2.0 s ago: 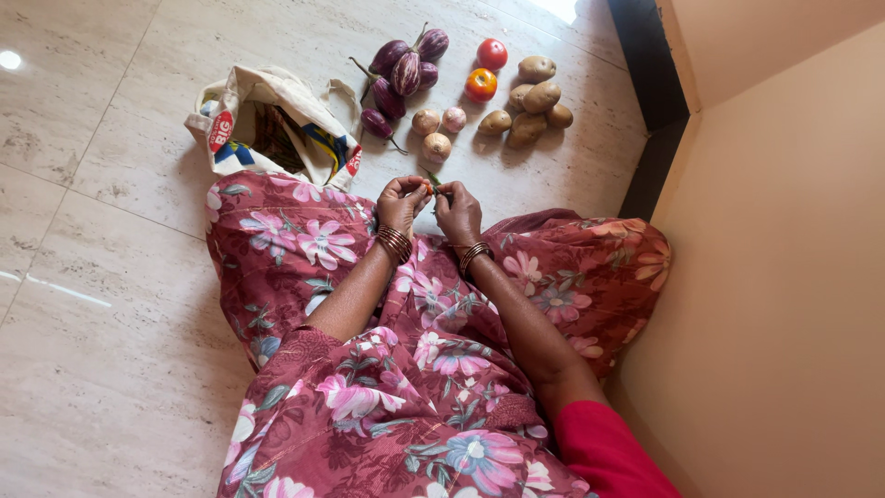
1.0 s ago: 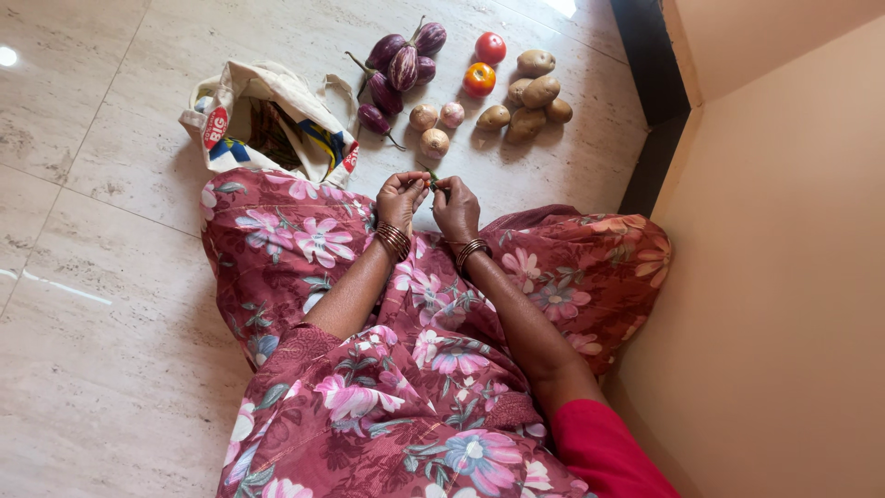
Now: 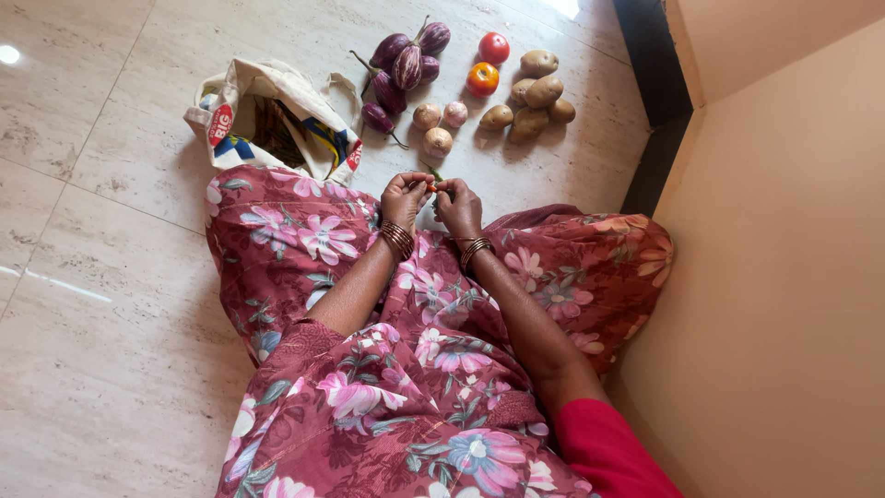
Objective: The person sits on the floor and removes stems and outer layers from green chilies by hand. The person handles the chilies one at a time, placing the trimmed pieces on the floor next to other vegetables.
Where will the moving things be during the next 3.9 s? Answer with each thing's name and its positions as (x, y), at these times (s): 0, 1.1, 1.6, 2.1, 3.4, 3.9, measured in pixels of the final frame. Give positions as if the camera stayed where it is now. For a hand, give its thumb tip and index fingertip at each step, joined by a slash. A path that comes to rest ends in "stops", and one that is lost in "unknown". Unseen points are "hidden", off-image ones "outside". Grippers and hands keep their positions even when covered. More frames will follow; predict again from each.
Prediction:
thin green chili: hidden hidden hidden hidden (422, 214) (445, 216)
left hand: (423, 183)/(422, 177) (421, 184)/(419, 179) (352, 134)/(349, 127) (277, 153)/(276, 158) (416, 200)/(417, 205) (447, 212)/(447, 209)
right hand: (438, 192)/(438, 189) (436, 193)/(437, 188) (448, 188)/(449, 183) (443, 192)/(445, 187) (431, 206)/(430, 200) (452, 218)/(452, 212)

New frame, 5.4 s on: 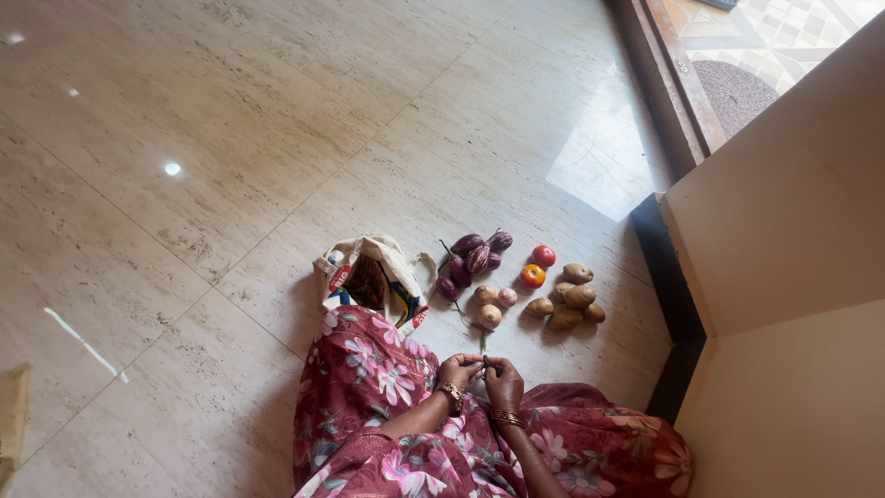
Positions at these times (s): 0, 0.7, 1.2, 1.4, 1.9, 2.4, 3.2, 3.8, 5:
left hand: (484, 359)/(484, 354) (484, 355)/(484, 349) (483, 357)/(482, 351) (483, 359)/(482, 352) (483, 360)/(481, 353) (482, 353)/(479, 349) (481, 348)/(481, 342) (476, 355)/(461, 325) (477, 355)/(463, 336)

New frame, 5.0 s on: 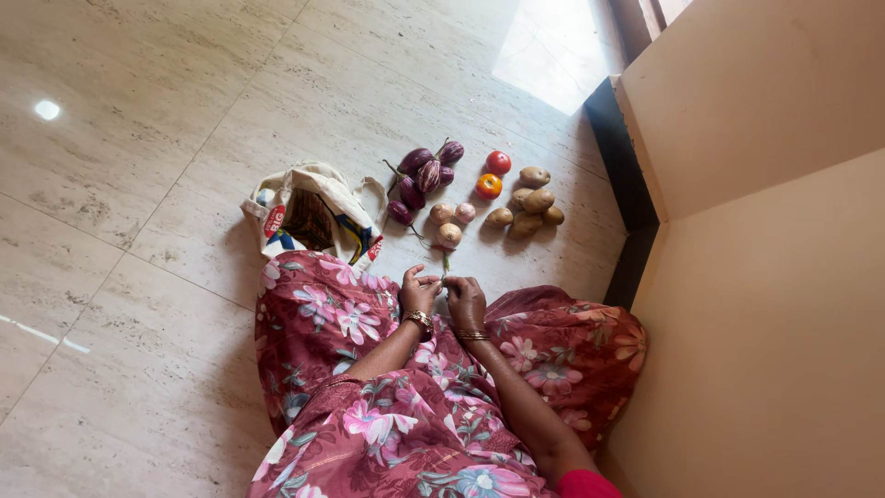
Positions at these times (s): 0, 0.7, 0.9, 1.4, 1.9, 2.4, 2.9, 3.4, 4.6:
thin green chili: (441, 281) (438, 275) (438, 275) (439, 275) (435, 279) (437, 280) (443, 278) (442, 256) (434, 257)
left hand: (441, 278)/(424, 262) (439, 274)/(425, 260) (437, 272)/(426, 263) (432, 267)/(430, 267) (434, 268)/(430, 267) (436, 271)/(434, 268) (438, 269)/(436, 267) (432, 249)/(428, 247) (324, 211)/(323, 215)
right hand: (451, 285)/(448, 280) (445, 283)/(445, 278) (444, 282)/(442, 276) (445, 281)/(443, 276) (444, 283)/(441, 278) (444, 283)/(443, 278) (450, 283)/(448, 277) (463, 273)/(462, 266) (459, 274)/(459, 266)

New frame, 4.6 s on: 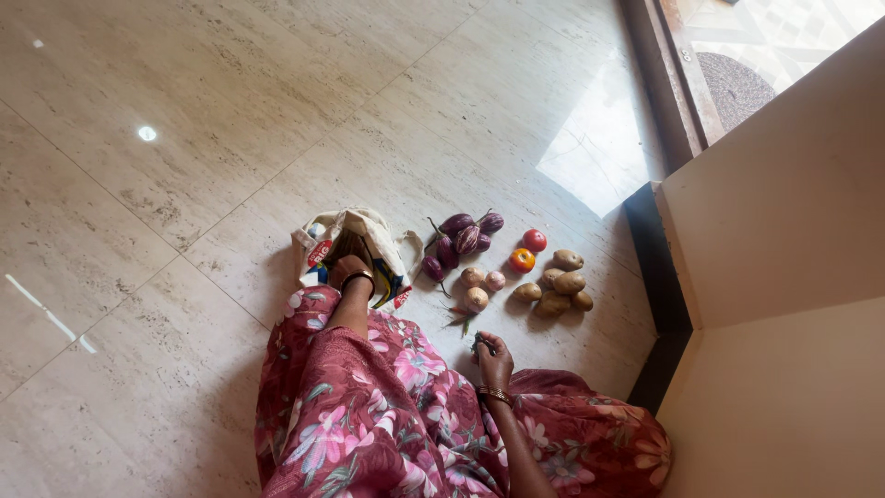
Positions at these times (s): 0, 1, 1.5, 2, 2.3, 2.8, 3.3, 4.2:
left hand: (370, 252)/(368, 256) (463, 335)/(462, 333) (463, 336)/(460, 333) (462, 327)/(459, 324) stops

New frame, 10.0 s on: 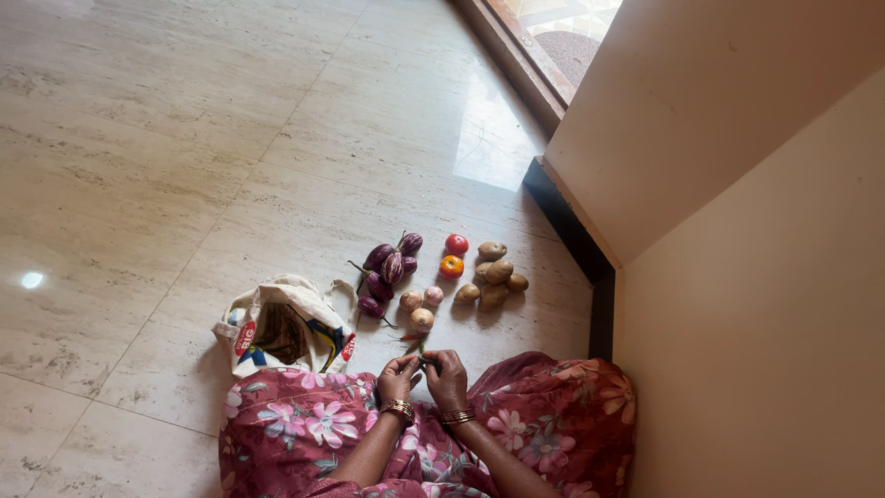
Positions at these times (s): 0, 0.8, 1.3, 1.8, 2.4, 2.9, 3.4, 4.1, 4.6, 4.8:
dark green chili: (420, 362) (419, 366) (412, 379) stops
right hand: (428, 362)/(427, 354) (427, 365)/(425, 359) (423, 375)/(418, 370) (420, 379)/(415, 374) (422, 374)/(419, 369) (426, 372)/(422, 366) (424, 371)/(420, 368) (426, 370)/(423, 366) (426, 373)/(423, 369) (425, 378)/(421, 375)

